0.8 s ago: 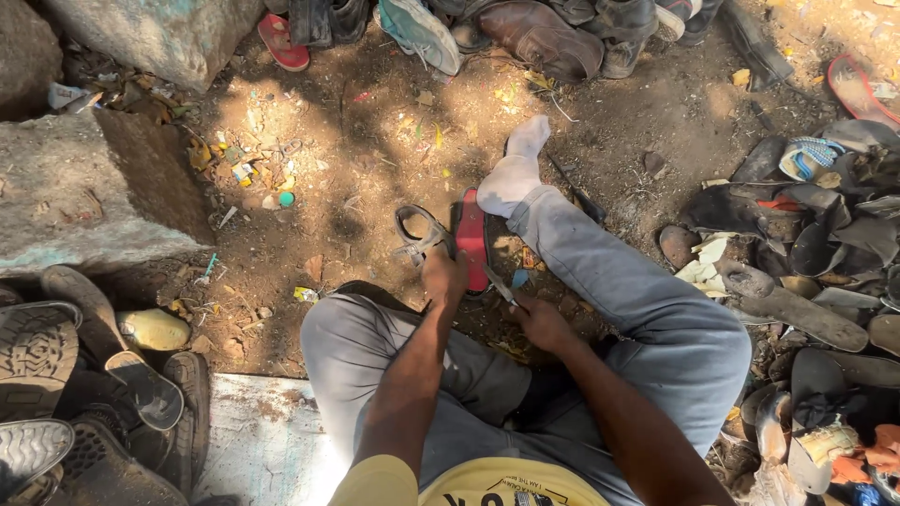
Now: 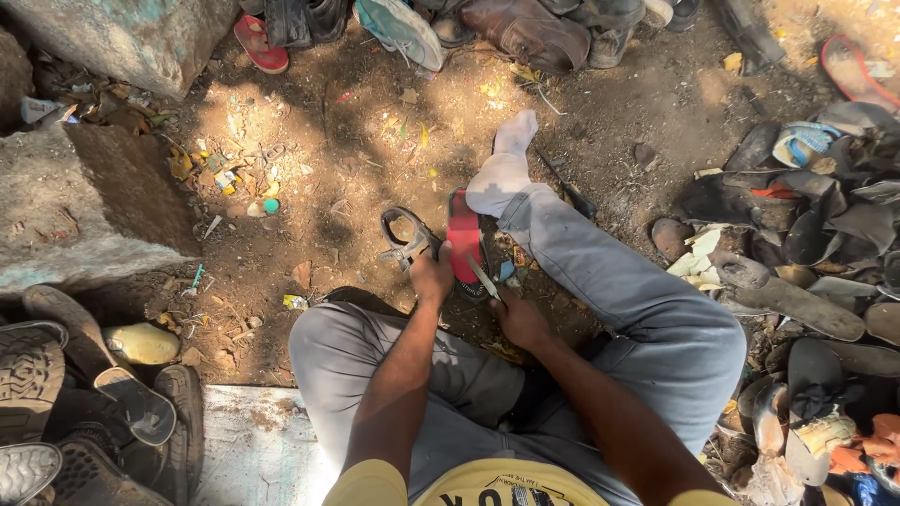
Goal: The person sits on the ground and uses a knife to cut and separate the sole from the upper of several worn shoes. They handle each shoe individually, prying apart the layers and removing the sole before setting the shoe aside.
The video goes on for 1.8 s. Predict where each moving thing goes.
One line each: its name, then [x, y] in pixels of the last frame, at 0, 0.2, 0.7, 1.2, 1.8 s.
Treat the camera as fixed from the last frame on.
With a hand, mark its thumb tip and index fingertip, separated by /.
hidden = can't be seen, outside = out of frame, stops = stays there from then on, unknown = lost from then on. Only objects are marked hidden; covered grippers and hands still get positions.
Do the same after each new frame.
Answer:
knife: [485, 280] [491, 287] [498, 291] [505, 281] [514, 269]
grey sandal upper: [408, 236] [407, 236] [331, 262] hidden hidden
red insole: [463, 236] [461, 235] [370, 208] hidden hidden
black treaded shoe sole: [477, 261] [477, 261] [477, 261] [477, 261] [423, 274]
left hand: [451, 245]/[444, 253] [448, 249]/[437, 259] [409, 234]/[395, 239] [544, 236]/[533, 232] [389, 307]/[397, 295]
right hand: [494, 299]/[496, 287] [495, 304]/[494, 288] [504, 308]/[507, 300] [506, 297]/[509, 296] [520, 287]/[526, 269]

